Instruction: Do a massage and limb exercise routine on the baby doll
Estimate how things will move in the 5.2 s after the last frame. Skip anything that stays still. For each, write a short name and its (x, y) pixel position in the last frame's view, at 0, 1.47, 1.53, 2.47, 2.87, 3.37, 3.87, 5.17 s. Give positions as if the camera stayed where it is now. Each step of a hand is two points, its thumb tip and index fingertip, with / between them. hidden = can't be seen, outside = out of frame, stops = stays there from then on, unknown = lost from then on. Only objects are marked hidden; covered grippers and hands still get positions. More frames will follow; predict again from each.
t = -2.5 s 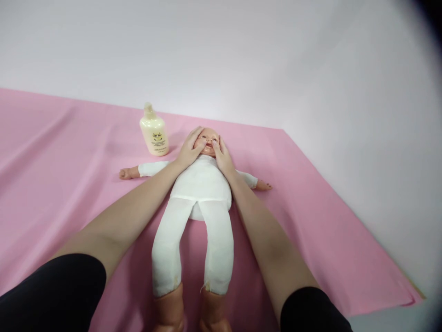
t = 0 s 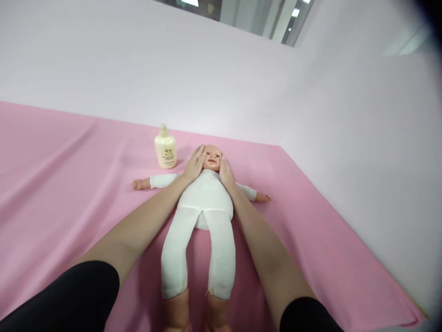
right hand: (222, 154)/(220, 153) (189, 225)/(181, 210) (192, 227)/(184, 212) (197, 196)/(189, 188) (213, 195)/(216, 182) (209, 193)/(211, 178) (228, 189)/(232, 181) (219, 187)/(219, 177)

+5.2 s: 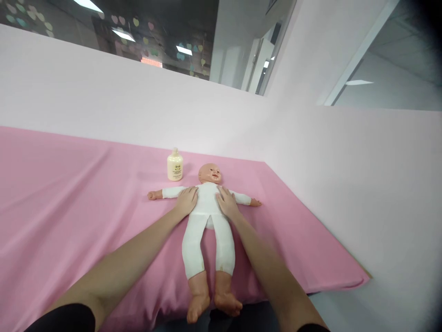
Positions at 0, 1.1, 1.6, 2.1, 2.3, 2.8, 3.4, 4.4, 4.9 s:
left hand: (196, 193)/(199, 190) (162, 181)/(154, 176) (177, 180)/(167, 176) (192, 185)/(188, 175) (195, 192)/(202, 185) (194, 187)/(194, 180) (188, 186)/(185, 174) (191, 184)/(187, 178) (194, 190)/(201, 181)
right hand: (218, 194)/(217, 187) (249, 190)/(258, 187) unknown

